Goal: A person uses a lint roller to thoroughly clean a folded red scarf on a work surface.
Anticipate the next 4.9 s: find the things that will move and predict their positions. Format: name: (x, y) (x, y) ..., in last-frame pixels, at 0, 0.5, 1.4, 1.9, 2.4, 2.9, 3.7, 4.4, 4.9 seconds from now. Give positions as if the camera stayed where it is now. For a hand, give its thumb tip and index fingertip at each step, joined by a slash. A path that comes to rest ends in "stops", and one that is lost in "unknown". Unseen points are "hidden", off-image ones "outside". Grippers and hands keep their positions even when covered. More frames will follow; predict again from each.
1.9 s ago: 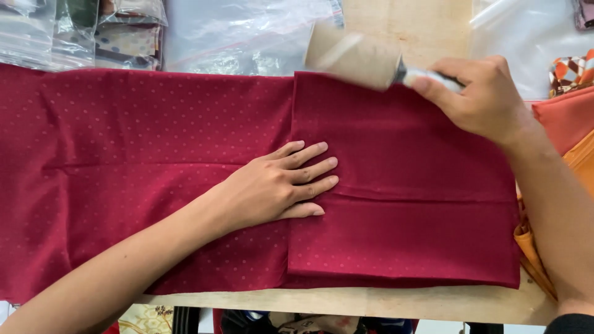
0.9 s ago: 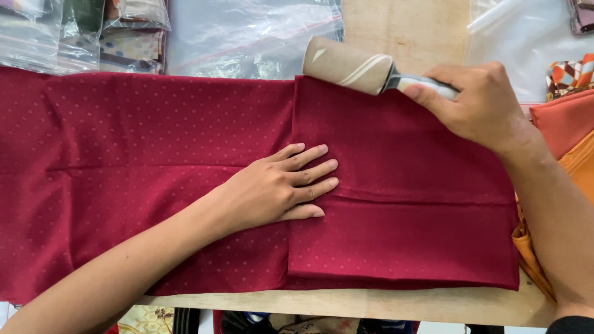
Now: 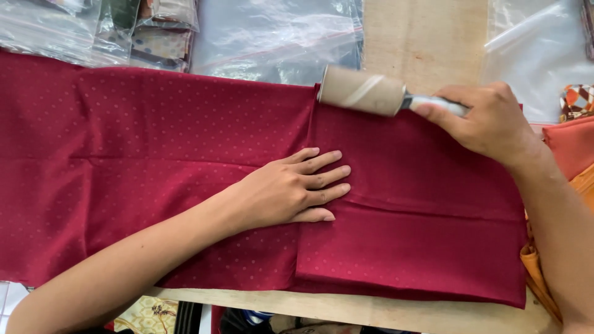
lint roller with grey-white handle: (385, 96) (402, 91) (376, 213) (392, 195) (400, 219) (401, 262) (396, 326) (393, 239) (394, 252)
left hand: (333, 219)/(348, 188) (332, 218)/(349, 188) (310, 143)/(319, 130) (317, 158)/(316, 129) (324, 169)/(337, 143) (323, 203)/(338, 163) (320, 211)/(338, 162) stops
right hand: (422, 109)/(434, 106) (447, 104)/(450, 110) (414, 244)/(431, 226) (435, 228)/(446, 215) (449, 252)/(452, 240) (455, 289)/(457, 262) outside/(456, 315) (439, 273)/(453, 265) (439, 285)/(455, 273)

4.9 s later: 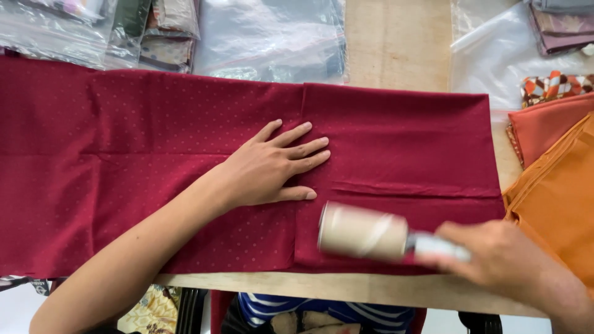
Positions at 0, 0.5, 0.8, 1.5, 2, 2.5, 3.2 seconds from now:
lint roller with grey-white handle: (386, 237) (386, 229) (406, 225) (406, 244) (404, 268) (404, 292) (443, 223)
right hand: (429, 262)/(443, 250) (427, 253)/(445, 247) (454, 249)/(453, 238) (450, 271)/(458, 253) (449, 287)/(458, 270) (449, 296)/(461, 281) (463, 290)/(487, 267)

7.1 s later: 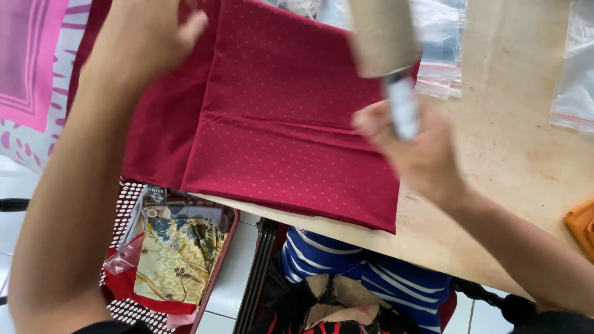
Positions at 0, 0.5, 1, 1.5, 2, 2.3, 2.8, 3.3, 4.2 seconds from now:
lint roller with grey-white handle: (390, 51) (436, 59) (439, 59) (452, 59) (450, 11) (486, 12) (593, 35) outside (545, 78)
red polka-dot scarf: (251, 107) (246, 104) (250, 105) (255, 108) (252, 106) (263, 109) (348, 130) (394, 141) (394, 141)
left hand: (202, 15)/(189, 6) (219, 176)/(177, 182) (204, 180)/(181, 175) (203, 179)/(159, 162) (210, 181)/(183, 209) (211, 175)/(193, 197) (303, 188)/(281, 216) (367, 134)/(340, 155) (397, 228)/(414, 183)
right hand: (363, 124)/(363, 113) (408, 126)/(423, 125) (405, 131)/(437, 132) (416, 126)/(437, 128) (413, 63)/(434, 61) (436, 62)/(458, 59) (521, 85)/(551, 79) outside (546, 118)/(524, 137)

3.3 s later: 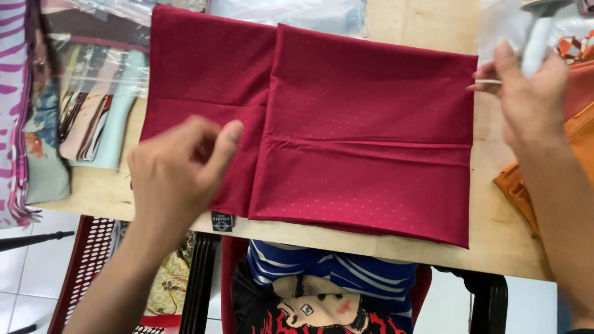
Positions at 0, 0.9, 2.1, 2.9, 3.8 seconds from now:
lint roller with grey-white handle: (544, 9) (439, 36) (339, 75) (404, 33) (397, 43)
left hand: (236, 130)/(221, 155) (309, 219)/(322, 170) (294, 195)/(284, 134) (316, 101)/(312, 47) (349, 179)/(354, 102)
right hand: (502, 42)/(507, 44) (446, 78)/(435, 102) (370, 92)/(398, 91) (423, 59)/(420, 87) (418, 61)/(415, 90)

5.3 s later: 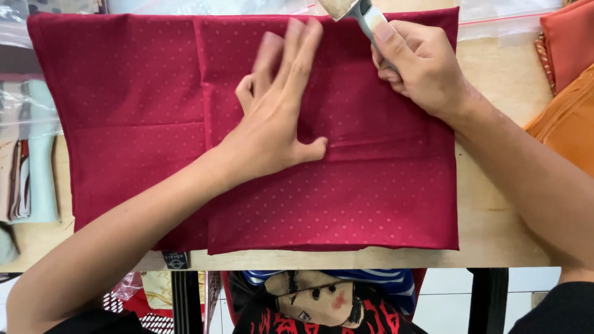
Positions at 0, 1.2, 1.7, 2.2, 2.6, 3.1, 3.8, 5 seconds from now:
lint roller with grey-white handle: (345, 7) (382, 67) (414, 89) (494, 8) (484, 105) (499, 61) (445, 131) (462, 16)
left hand: (324, 146)/(315, 30) (320, 115)/(286, 25) (321, 114)/(287, 22) (330, 111)/(300, 20) (356, 253)/(395, 225) stops
right hand: (379, 24)/(380, 64) (422, 93)/(449, 106) (465, 110)/(473, 99) (540, 34)/(535, 48) (543, 102)/(527, 89) (555, 73)/(532, 72) (506, 128)/(489, 110) (497, 42)/(494, 19)

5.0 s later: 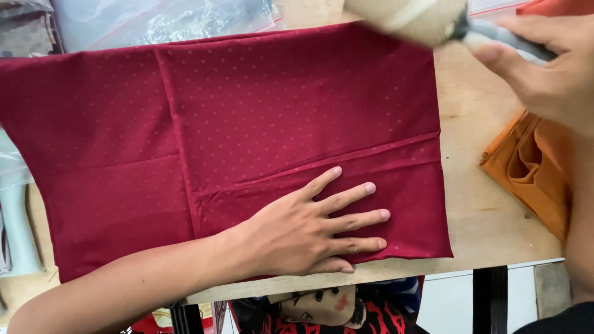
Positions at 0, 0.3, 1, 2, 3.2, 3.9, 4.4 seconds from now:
lint roller with grey-white handle: (436, 19) (408, 89) (455, 26) (451, 58) (412, 84) (436, 12) (448, 93)
left hand: (351, 276)/(389, 243) (351, 274)/(387, 245) (353, 275)/(388, 245) (352, 276)/(387, 245) (351, 274)/(386, 245) (350, 276)/(386, 245) (306, 131)/(315, 94)
right hand: (474, 45)/(470, 19) (464, 106)/(468, 83) (512, 51)/(499, 35) (512, 75)/(497, 52) (465, 92)/(456, 80) (486, 41)/(488, 24) (519, 107)/(516, 139)

